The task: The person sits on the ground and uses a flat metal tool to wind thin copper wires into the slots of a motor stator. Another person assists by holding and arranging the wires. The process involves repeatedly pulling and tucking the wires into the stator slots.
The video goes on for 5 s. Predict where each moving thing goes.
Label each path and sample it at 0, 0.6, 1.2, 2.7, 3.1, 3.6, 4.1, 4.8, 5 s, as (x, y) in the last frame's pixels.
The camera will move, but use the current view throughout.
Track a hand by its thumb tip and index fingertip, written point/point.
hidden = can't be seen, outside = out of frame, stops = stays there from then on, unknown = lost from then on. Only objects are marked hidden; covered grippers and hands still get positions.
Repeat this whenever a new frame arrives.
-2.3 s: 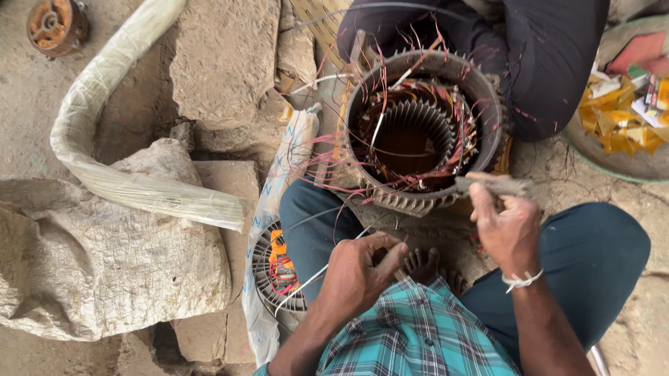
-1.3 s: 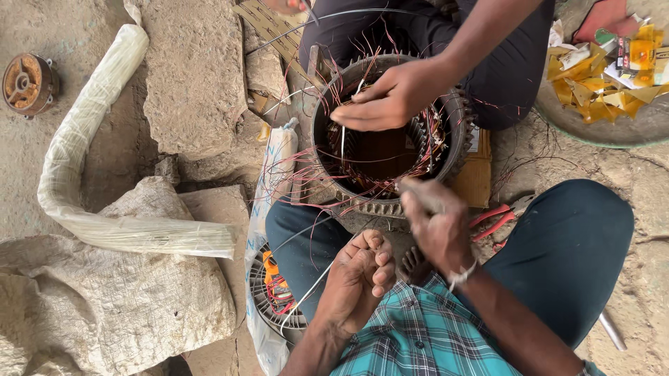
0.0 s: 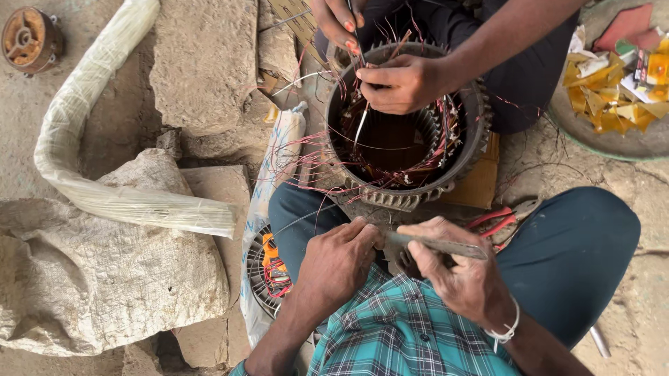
flat metal blade tool: (436, 245) (516, 190) (467, 263) (474, 220) (484, 212) (467, 206) (456, 180) (461, 200) (437, 211)
thin copper wire lead: (391, 221) (392, 222) (430, 226) (403, 224) (397, 219) (390, 222) stops
left hand: (374, 252)/(375, 243) (394, 266)/(405, 245) (411, 272)/(408, 262) (387, 260)/(385, 251) (376, 253)/(388, 251) (378, 256)/(386, 254) (376, 256)/(390, 255) (373, 258)/(384, 258) (375, 259)/(383, 255)
right hand: (420, 231)/(412, 219) (485, 194)/(480, 182) (439, 253)/(431, 242) (437, 217)/(433, 208) (452, 219)/(448, 209) (434, 198)/(428, 191) (431, 185)/(426, 175) (433, 207)/(425, 200) (423, 207)/(415, 201)

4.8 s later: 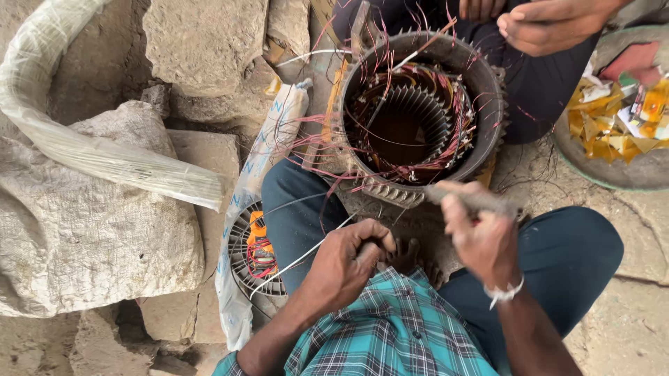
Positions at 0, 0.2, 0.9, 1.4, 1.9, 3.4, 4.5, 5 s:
flat metal blade tool: (473, 201) (448, 208) (545, 198) (537, 207) (535, 209) (504, 209) (484, 188) (459, 193)
thin copper wire lead: (399, 217) (399, 217) (408, 217) (440, 221) hidden (440, 216) (436, 216) (389, 204)
left hand: (377, 248)/(389, 249) (380, 249)/(388, 246) (380, 250)/(393, 227) (410, 275)/(429, 262) (400, 221)/(418, 213) (430, 275)/(440, 254) (415, 251)/(422, 240) (346, 213)/(361, 213)
right hand: (443, 203)/(434, 195) (435, 202)/(426, 195) (512, 198)/(504, 189) (509, 203)/(504, 193) (508, 204)/(502, 192) (470, 228)/(464, 214) (455, 192)/(451, 179) (440, 193)/(438, 177)

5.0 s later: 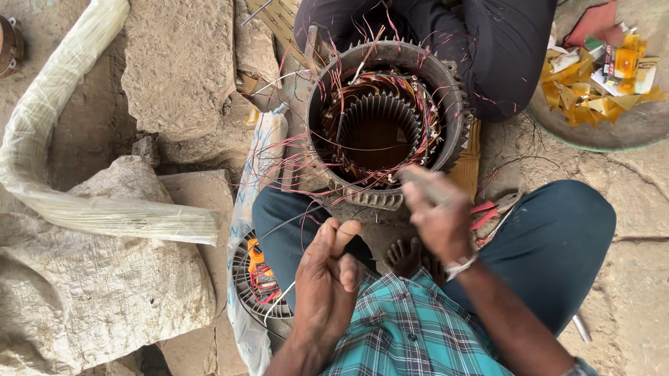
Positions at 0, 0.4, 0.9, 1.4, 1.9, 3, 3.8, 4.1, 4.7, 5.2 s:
flat metal blade tool: (429, 188) (505, 201) (462, 193) (446, 261) (437, 277) (444, 236) (483, 256) (460, 196) (444, 225) (441, 202)
thin copper wire lead: (361, 212) (410, 218) (431, 234) (410, 218) (397, 220) (380, 227) (447, 215) (439, 225) (402, 236) (400, 226)
left hand: (321, 228)/(336, 225) (400, 255)/(410, 249) (473, 307)/(483, 294) (433, 296)/(442, 276) (405, 283)/(407, 264) (346, 238)/(361, 240) (493, 322)/(488, 311) (474, 326)/(472, 311) (416, 308)/(431, 288) (406, 302)/(419, 282)
right hand: (410, 191)/(406, 176) (467, 195)/(463, 184) (446, 206)/(436, 195) (424, 245)/(413, 230) (420, 257)/(413, 248) (421, 233)/(417, 222) (463, 246)/(447, 232) (436, 207)/(428, 195) (414, 219)/(409, 214) (424, 205)/(418, 196)

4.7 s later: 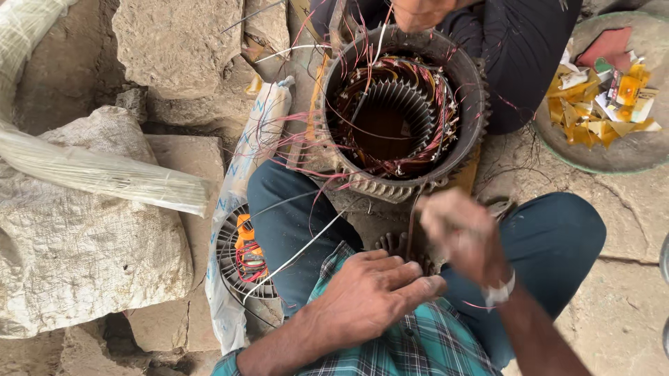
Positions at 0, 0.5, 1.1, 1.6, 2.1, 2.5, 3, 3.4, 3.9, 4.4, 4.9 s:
flat metal blade tool: (454, 222) (448, 200) (413, 257) (436, 257) (431, 162) (436, 192) (449, 264) (515, 206) (462, 177) (456, 177) (491, 180)
thin copper wire lead: (411, 230) (411, 219) (355, 203) (364, 207) (373, 210) (392, 194) (371, 201) (397, 204) (423, 210) (416, 208) (411, 210)
left hand: (418, 303)/(436, 284) (409, 296)/(426, 277) (334, 225)/(350, 234) (382, 253)/(389, 253) (367, 234)/(371, 236) (390, 252)/(394, 242) (369, 246)/(369, 245) (371, 250)/(369, 249) (415, 265)/(388, 274) (407, 260)/(382, 271) (401, 257)/(375, 272)
right hand: (423, 214)/(419, 208) (431, 201)/(426, 191) (396, 232)/(390, 219) (409, 243)/(398, 227) (411, 170)/(404, 160) (402, 186)/(394, 179) (414, 280)/(401, 274) (477, 206)/(470, 198) (452, 178)/(449, 168) (430, 180)/(426, 174) (464, 180)/(462, 170)

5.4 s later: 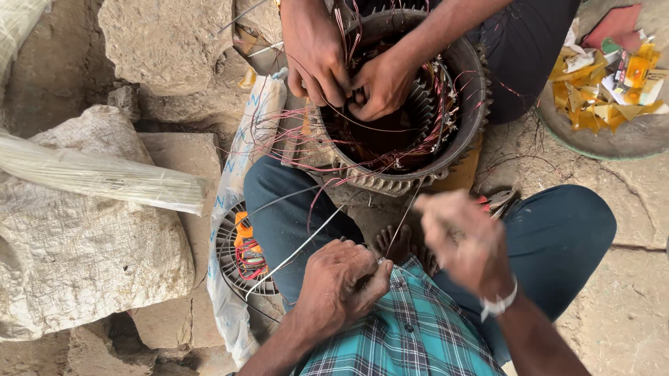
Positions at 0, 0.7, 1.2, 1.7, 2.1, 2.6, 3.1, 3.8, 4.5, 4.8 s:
flat metal blade tool: (452, 226) (430, 274) (474, 189) (478, 188) (475, 225) (531, 196) (483, 261) (474, 184) (465, 182) (481, 224)
thin copper wire lead: (402, 221) (400, 218) (409, 208) (388, 206) (380, 209) (449, 213) (438, 220) (419, 217) (463, 216) (450, 200)
left hand: (391, 271)/(363, 284) (383, 262)/(366, 273) (371, 263)/(373, 243) (352, 232)/(375, 239) (357, 243)/(366, 232) (449, 287)/(479, 279) (441, 297)/(464, 286) (408, 282)/(427, 271) (510, 311)/(514, 301) (498, 311)/(508, 301)
right hand: (424, 220)/(416, 210) (413, 243)/(401, 235) (449, 184)/(446, 170) (449, 182)/(443, 172) (447, 223)/(444, 211) (496, 192)/(495, 181) (447, 248)/(437, 236) (440, 189)/(434, 184) (477, 192)/(457, 179) (470, 233)/(447, 211)

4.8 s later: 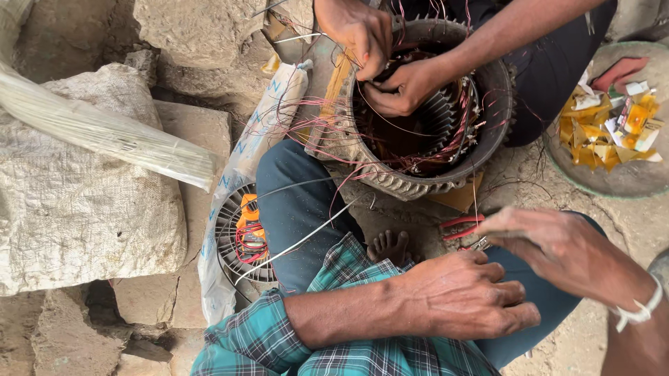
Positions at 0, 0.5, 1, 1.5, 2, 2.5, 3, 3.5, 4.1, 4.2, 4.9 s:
flat metal blade tool: (504, 234) (558, 201) (491, 235) (569, 225) (627, 252) (629, 256) (620, 255) (568, 215) (573, 217) (568, 212) (576, 217)
thin copper wire lead: (476, 207) (445, 218) (429, 211) hidden hidden hidden hidden hidden hidden hidden hidden
left hand: (514, 320)/(525, 311) (427, 272)/(446, 260) (408, 252)/(417, 246) (343, 230)/(353, 219) (351, 260)/(353, 244) (489, 173)/(505, 149) (438, 145)/(445, 145) (361, 153)/(382, 156) (312, 89)/(317, 77) (318, 88)/(322, 72) (381, 176)/(378, 164)
right hand: (491, 241)/(471, 217) (520, 213)/(510, 203) (454, 214)/(448, 203) (534, 213)/(530, 202) (615, 234)/(618, 226) (618, 241)/(625, 232) (602, 236)/(595, 234) (562, 212)/(567, 200) (562, 215)/(567, 205) (560, 211)/(567, 199) (565, 212)/(571, 206)

